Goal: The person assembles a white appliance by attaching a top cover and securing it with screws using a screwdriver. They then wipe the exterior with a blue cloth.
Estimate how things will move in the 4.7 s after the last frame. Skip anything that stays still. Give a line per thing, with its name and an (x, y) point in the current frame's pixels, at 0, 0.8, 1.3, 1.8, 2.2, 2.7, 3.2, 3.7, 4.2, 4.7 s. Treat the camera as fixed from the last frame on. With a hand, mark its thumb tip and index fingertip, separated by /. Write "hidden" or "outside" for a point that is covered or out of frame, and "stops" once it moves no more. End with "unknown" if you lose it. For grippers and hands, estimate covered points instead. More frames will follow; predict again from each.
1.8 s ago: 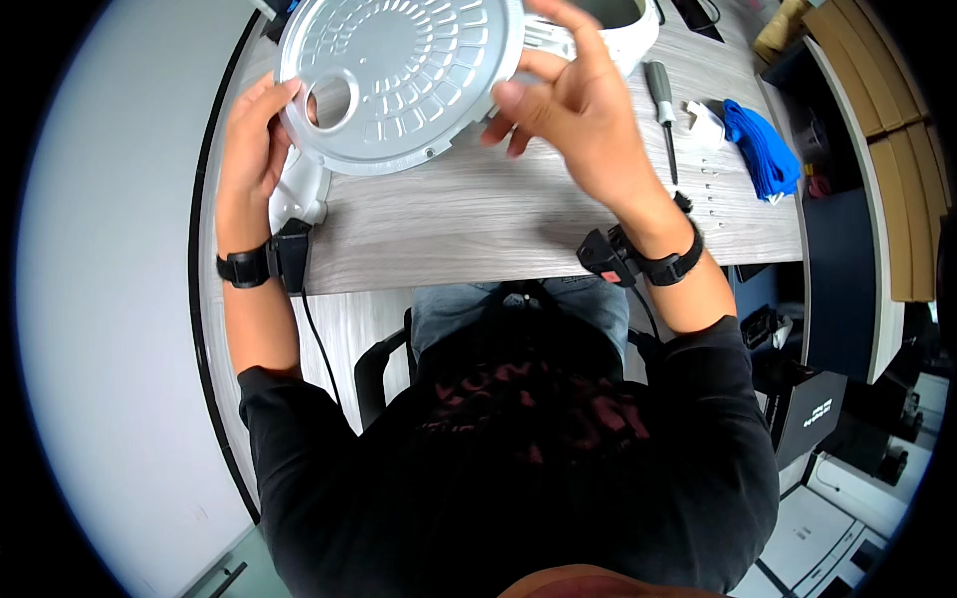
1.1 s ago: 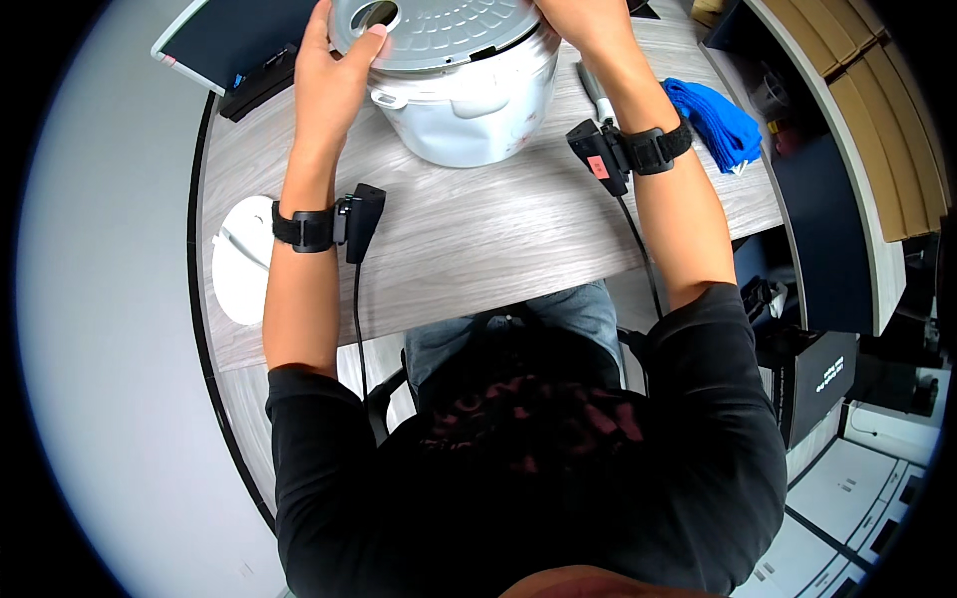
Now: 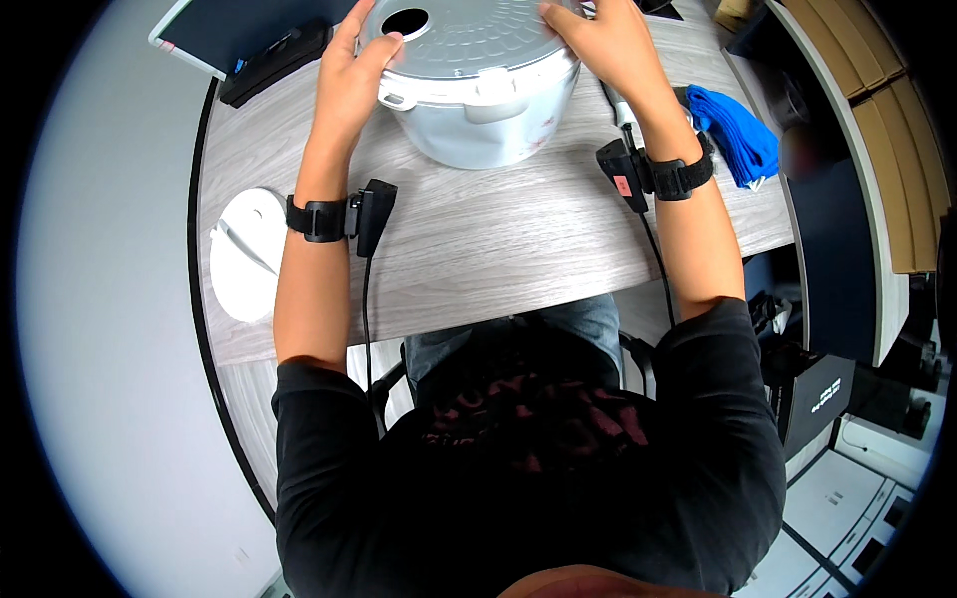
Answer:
gray-handled screwdriver: (624, 114) (624, 114) (617, 109) (673, 132) (762, 219) (750, 216) (707, 157) (617, 122) (583, 133) (487, 55)
small silver screw: hidden hidden hidden hidden (686, 221) (690, 214) (617, 182) (527, 173) (515, 180) (472, 119)
left hand: (388, 38)/(368, 7) (344, 26)/(339, 5) (474, 148)/(481, 136) (591, 191)/(599, 180) (680, 227)/(685, 214) (688, 218)/(686, 215) (604, 183)/(611, 177) (528, 176)/(528, 157) (513, 184)/(516, 157) (470, 123)/(471, 89)
right hand: (554, 4)/outside (575, 11)/outside (592, 103)/(619, 75) (670, 98)/(689, 69) (763, 187)/(772, 174) (750, 187)/(757, 177) (708, 106)/(724, 76) (596, 27)/outside (566, 29)/outside outside

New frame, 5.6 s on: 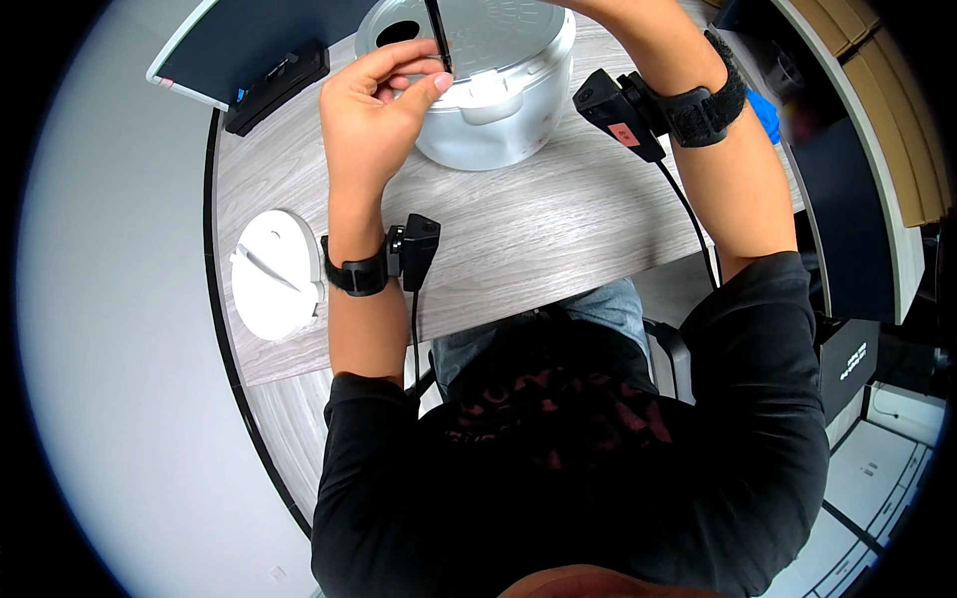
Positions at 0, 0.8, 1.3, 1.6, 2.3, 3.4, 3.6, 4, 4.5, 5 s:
round silver metal cover: (471, 30) (471, 30) (471, 30) (471, 30) (471, 30) (471, 30) (471, 30) (450, 26) (457, 36) (467, 40)
gray-handled screwdriver: (434, 12) (428, 4) (432, 2) (419, 2) (418, 2) (424, 12) (414, 8) (516, 58) (544, 68) (563, 62)
left hand: (443, 76)/(438, 45) (448, 39)/(453, 29) (454, 44)/(450, 39) (448, 46)/(460, 44) (449, 46)/(466, 39) (445, 47)/(455, 38) (445, 60)/(445, 32) (401, 114)/(394, 56) (499, 125)/(455, 55) (481, 114)/(463, 84)
right hand: outside outside outside outside outside outside outside (474, 35)/(474, 24) (510, 36)/(506, 30) (545, 31)/(533, 29)

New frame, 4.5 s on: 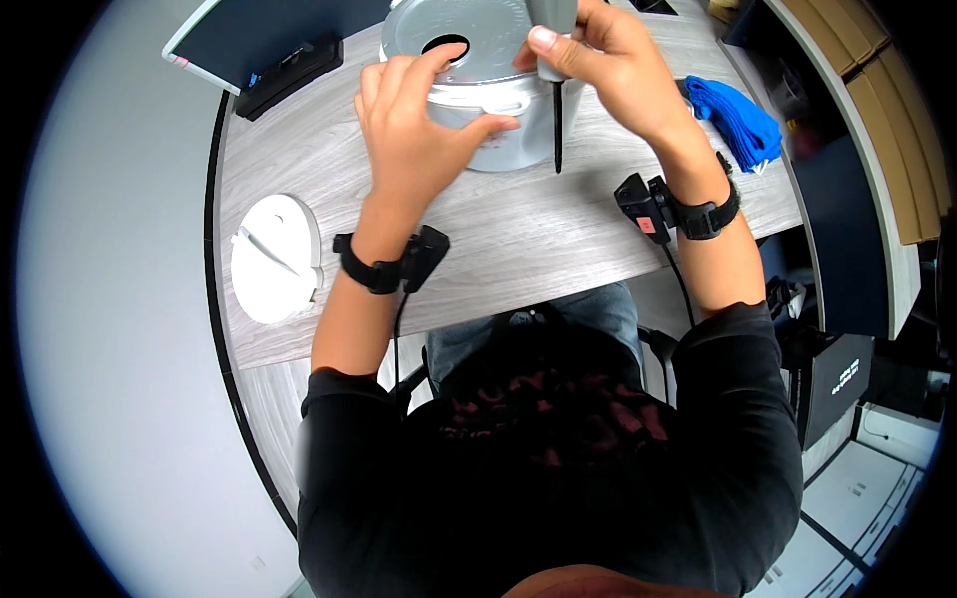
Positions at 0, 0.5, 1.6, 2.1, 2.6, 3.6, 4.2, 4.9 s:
round silver metal cover: (473, 33) (483, 37) (508, 25) stops
white rice cooker body: (493, 117) (503, 123) (518, 107) stops
gray-handled screwdriver: (555, 69) (573, 65) (748, 176) (739, 170) (663, 114) (580, 59) (528, 13) (527, 12)
small silver screw: hidden hidden (684, 197) (676, 200) (599, 177) (554, 141) (518, 61) (521, 64)
left hand: (507, 123)/(470, 51) (491, 110)/(476, 79) (680, 201)/(683, 191) (674, 192)/(673, 189) (591, 178)/(593, 164) (550, 146)/(550, 118) (514, 64)/(507, 35) (511, 65)/(514, 39)
right hand: (525, 36)/(520, 31) (558, 34)/(547, 31) (750, 154)/(751, 150) (741, 146)/(740, 141) (665, 84)/(663, 79) (567, 11)/(559, 4) outside outside

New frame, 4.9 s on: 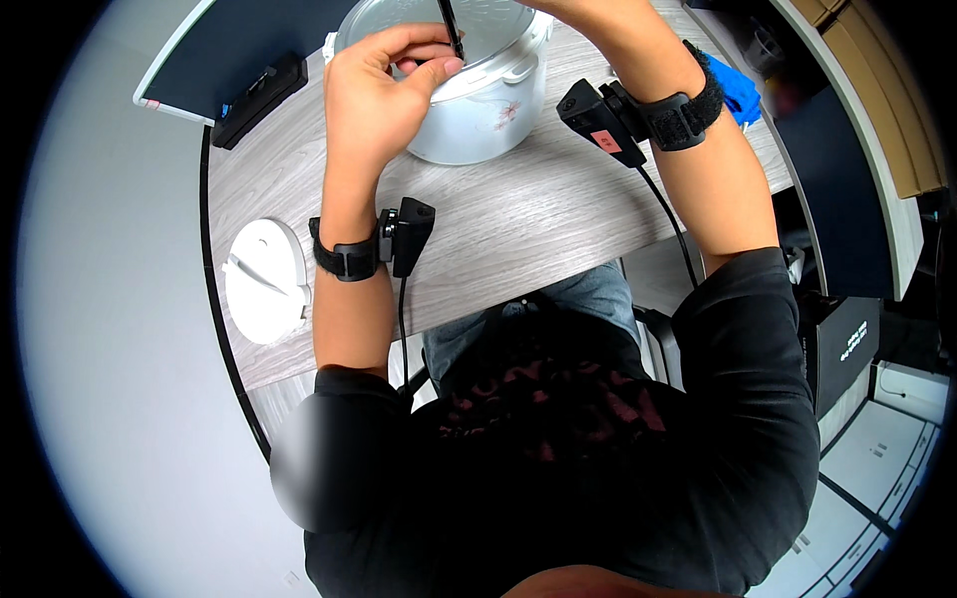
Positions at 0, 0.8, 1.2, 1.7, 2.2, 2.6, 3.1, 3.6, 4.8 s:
round silver metal cover: (446, 18) (446, 18) (446, 18) (446, 18) (446, 18) (446, 18) (446, 18) (422, 28) (406, 49)
white rice cooker body: (473, 109) (473, 109) (473, 109) (473, 109) (473, 109) (473, 109) (473, 109) (456, 111) (449, 103)
gray-handled screwdriver: (446, 10) (450, 4) (446, 1) (443, 12) (439, 16) (449, 15) (435, 17) (493, 50) (655, 76)
left hand: (452, 64)/(451, 38) (467, 40)/(454, 31) (457, 36)/(467, 26) (459, 38)/(464, 33) (450, 35)/(454, 35) (451, 34)/(457, 35) (448, 33)/(458, 23) (371, 100)/(370, 52) (553, 135)/(556, 118)
right hand: outside outside outside outside outside outside outside (441, 10)/(445, 12) (644, 40)/(642, 33)

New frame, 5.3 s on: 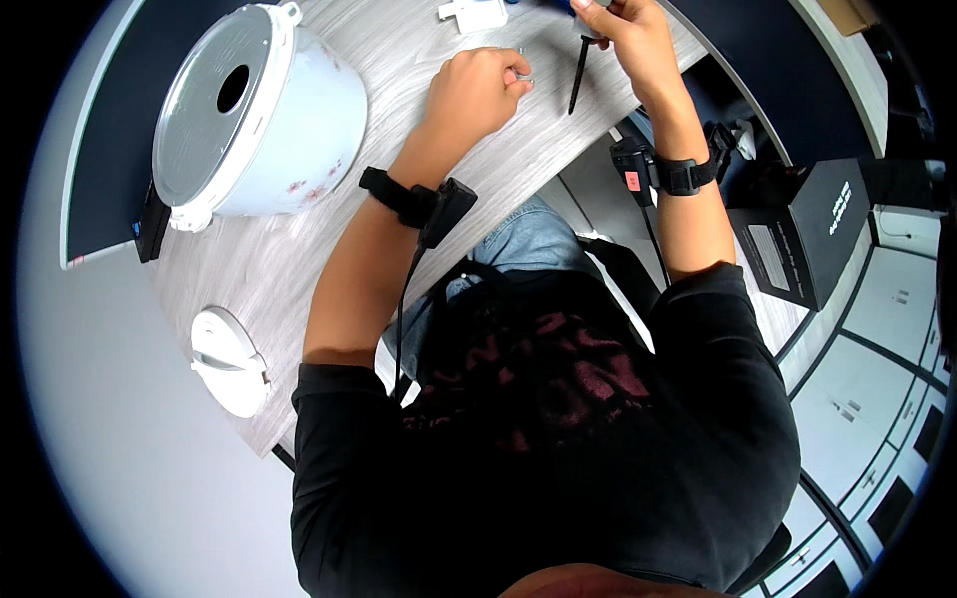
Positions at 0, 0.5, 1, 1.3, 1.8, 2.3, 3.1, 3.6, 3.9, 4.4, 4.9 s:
gray-handled screwdriver: (586, 34) (574, 40) (400, 66) (298, 123) (266, 140) (224, 138) (179, 143) (185, 141) (180, 137) stops
small silver screw: (528, 79) (520, 84) (395, 145) (343, 182) (330, 189) (328, 189) (236, 121) (247, 120) (206, 164) (211, 160) (217, 158)
left hand: (524, 84)/(520, 72) (516, 84)/(514, 83) (387, 146)/(387, 140) (350, 186)/(335, 160) (332, 194)/(318, 171) (325, 195)/(315, 166) (230, 128)/(206, 110) (237, 132)/(214, 112) (218, 119)/(207, 106) (213, 115)/(222, 97) (219, 109)/(216, 95)
right hand: (571, 1)/(575, 5) (555, 6)/(554, 5) (366, 12)/outside (243, 76)/(243, 43) (216, 115)/(211, 81) (172, 129)/(162, 95) unknown

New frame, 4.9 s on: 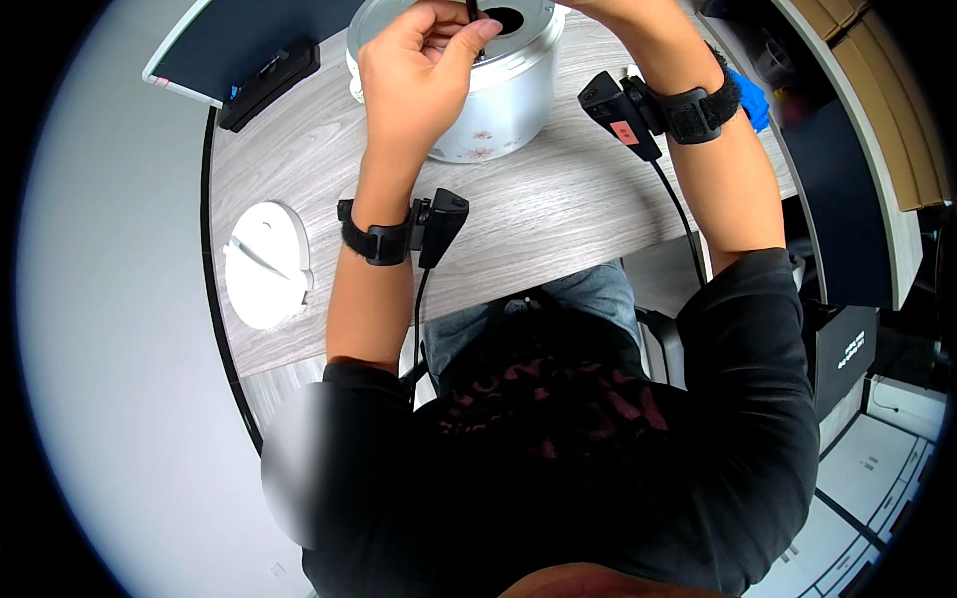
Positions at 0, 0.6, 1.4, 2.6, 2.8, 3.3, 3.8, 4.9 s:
round silver metal cover: (486, 12) (486, 12) (486, 12) (486, 12) (486, 12) (431, 29) (443, 38) (436, 25)
white rice cooker body: (493, 106) (493, 106) (493, 106) (493, 106) (493, 106) (459, 109) (470, 117) (467, 96)
gray-handled screwdriver: (473, 9) (471, 8) (472, 8) (471, 11) (459, 9) (503, 53) (539, 52) (725, 130)
left hand: (477, 24)/(472, 12) (476, 24)/(479, 17) (468, 24)/(470, 20) (465, 26)/outside (458, 27)/outside (376, 102)/(380, 50) (477, 120)/(442, 78) (647, 145)/(647, 129)
right hand: outside outside outside outside outside (477, 45)/(478, 35) (512, 29)/(509, 21) (727, 108)/(728, 108)

